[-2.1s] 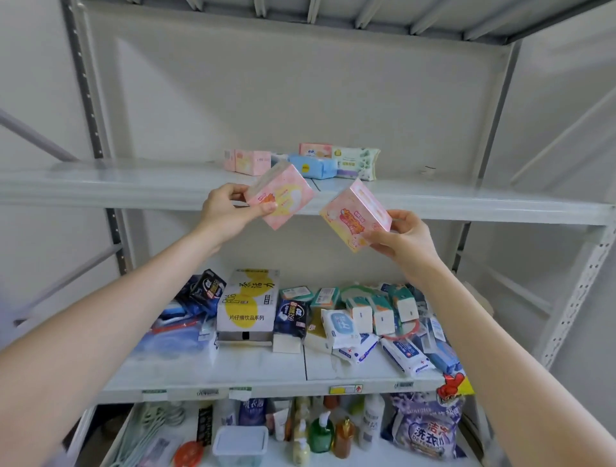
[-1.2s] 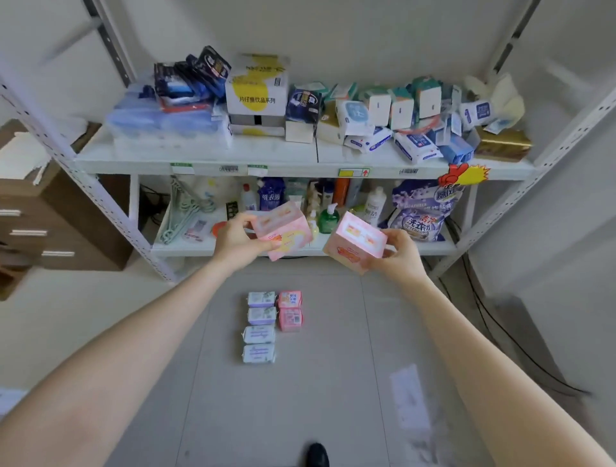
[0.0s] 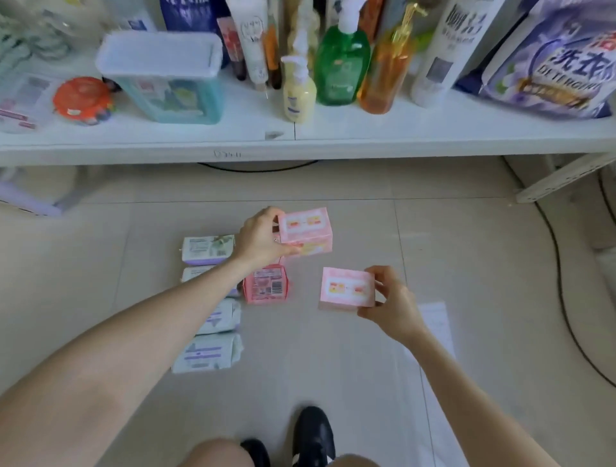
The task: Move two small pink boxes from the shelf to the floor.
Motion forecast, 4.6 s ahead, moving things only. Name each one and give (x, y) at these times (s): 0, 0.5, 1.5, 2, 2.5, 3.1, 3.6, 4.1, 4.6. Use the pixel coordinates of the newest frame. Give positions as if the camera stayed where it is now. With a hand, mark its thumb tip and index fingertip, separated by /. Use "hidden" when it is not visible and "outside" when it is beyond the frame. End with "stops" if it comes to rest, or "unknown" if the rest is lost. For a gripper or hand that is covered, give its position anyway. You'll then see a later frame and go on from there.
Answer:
small pink box: (306, 232) (314, 243) (309, 250) (307, 250) (305, 248) (305, 248) (305, 248) hidden hidden
small pink box: (347, 289) (330, 278) (311, 270) (308, 270) (307, 271) (307, 271) (307, 271) hidden hidden
left hand: (303, 252)/(286, 220) (308, 250)/(300, 227) (305, 247)/(304, 239) (302, 247)/(301, 239) (294, 246)/(292, 224) (256, 283)/(256, 240) unknown
right hand: (360, 309)/(366, 276) (341, 294)/(346, 270) (313, 281)/(328, 251) (311, 281)/(322, 255) (320, 282)/(335, 254) (319, 296)/(340, 251) unknown

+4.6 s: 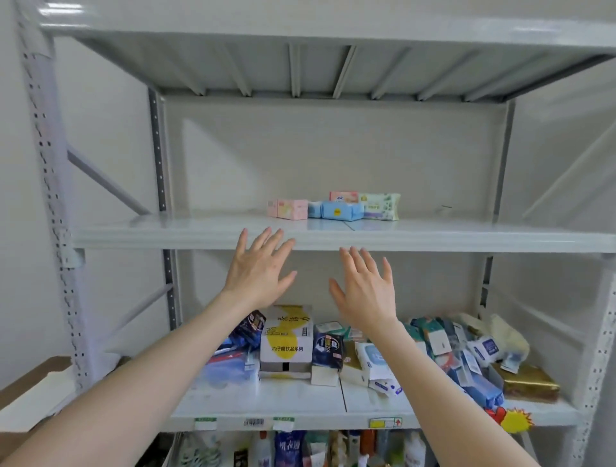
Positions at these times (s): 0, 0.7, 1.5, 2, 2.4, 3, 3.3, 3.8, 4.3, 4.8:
small pink box: (273, 209) (273, 209) (273, 209) (281, 208) (271, 209) (285, 200) (293, 202) (302, 289) (359, 460) outside
small pink box: (293, 209) (293, 209) (293, 209) (303, 210) (299, 209) (329, 200) (339, 207) (369, 291) (435, 465) outside
left hand: (298, 266)/(293, 231) (266, 197)/(264, 176) (271, 199)/(273, 185) (285, 202)/(278, 191) (271, 206)/(255, 201) (283, 202)/(271, 196) (293, 208)/(278, 201) (300, 301)/(281, 287) outside/(339, 457) outside
right hand: (331, 274)/(345, 244) (298, 206)/(307, 189) (290, 202)/(302, 193) (300, 205)/(317, 199) (299, 208)/(312, 206) (329, 203)/(336, 200) (340, 211)/(350, 205) (370, 297)/(386, 281) outside/(453, 450) outside

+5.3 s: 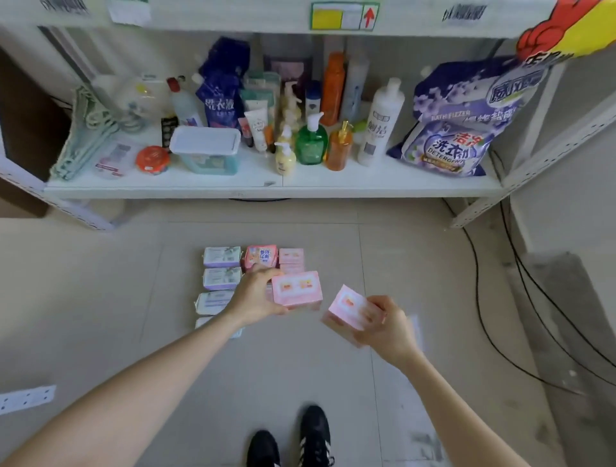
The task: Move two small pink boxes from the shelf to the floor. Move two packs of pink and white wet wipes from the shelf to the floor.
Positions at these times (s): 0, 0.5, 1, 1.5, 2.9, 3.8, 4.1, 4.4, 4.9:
small pink box: (296, 290) (296, 292) (293, 299) (293, 299) (288, 299) (288, 299) (288, 299) hidden hidden
small pink box: (352, 314) (323, 314) (312, 319) (303, 315) (291, 312) (291, 312) (291, 312) hidden hidden
left hand: (288, 316)/(283, 275) (290, 302)/(288, 279) (288, 303)/(288, 283) (289, 298)/(288, 271) (283, 306)/(284, 287) (232, 247)/(232, 192) outside unknown
right hand: (352, 333)/(364, 305) (328, 327)/(329, 307) (318, 329)/(318, 308) (306, 325)/(315, 299) (303, 321)/(311, 300) (288, 236)/(316, 185) outside unknown

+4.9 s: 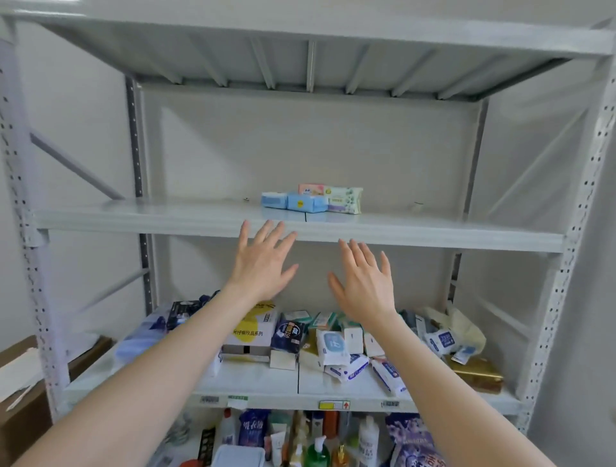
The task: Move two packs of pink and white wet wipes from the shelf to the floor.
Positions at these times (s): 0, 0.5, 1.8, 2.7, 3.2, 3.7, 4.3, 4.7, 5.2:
pink pack with cartoon bear: (311, 190) (311, 190) (315, 191) (310, 161) (286, 179) (265, 205) (239, 317) outside outside
white and purple pack with leaf print: (344, 199) (344, 199) (341, 204) (352, 173) (343, 186) (343, 217) (340, 321) outside outside
left hand: (301, 259)/(295, 225) (293, 198)/(286, 174) (320, 192)/(315, 180) (314, 163)/(299, 151) (289, 180)/(273, 169) (268, 206)/(249, 191) (245, 326)/(222, 293) outside/(176, 439) outside
right hand: (330, 268)/(345, 236) (333, 211)/(346, 189) (342, 197)/(350, 188) (353, 176)/(365, 168) (341, 193)/(358, 185) (343, 226)/(362, 213) (340, 338)/(364, 315) outside outside

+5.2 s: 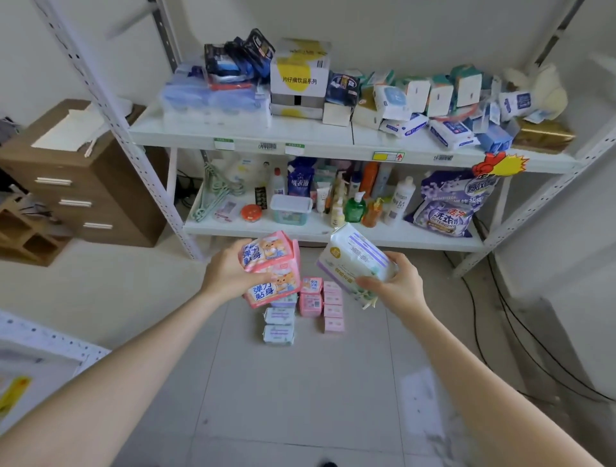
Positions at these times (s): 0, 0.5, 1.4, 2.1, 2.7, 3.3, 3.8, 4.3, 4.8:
pink pack with cartoon bear: (270, 269) (273, 295) (310, 325) stops
white and purple pack with leaf print: (356, 265) (341, 292) (348, 351) (346, 359) (315, 365) (277, 355) stops
left hand: (277, 278)/(259, 245) (278, 306)/(266, 275) (312, 335)/(306, 313) (311, 338)/(305, 318) (301, 378)/(303, 353) (269, 365)/(265, 354) (267, 364)/(261, 355) (255, 379)/(256, 363) (261, 366)/(260, 347)
right hand: (358, 279)/(378, 255) (342, 305)/(359, 285) (348, 362)/(359, 349) (347, 370)/(355, 356) (317, 376)/(324, 359) (282, 364)/(289, 347) (282, 362)/(289, 344) (287, 369)/(293, 352) (289, 362)/(298, 343)

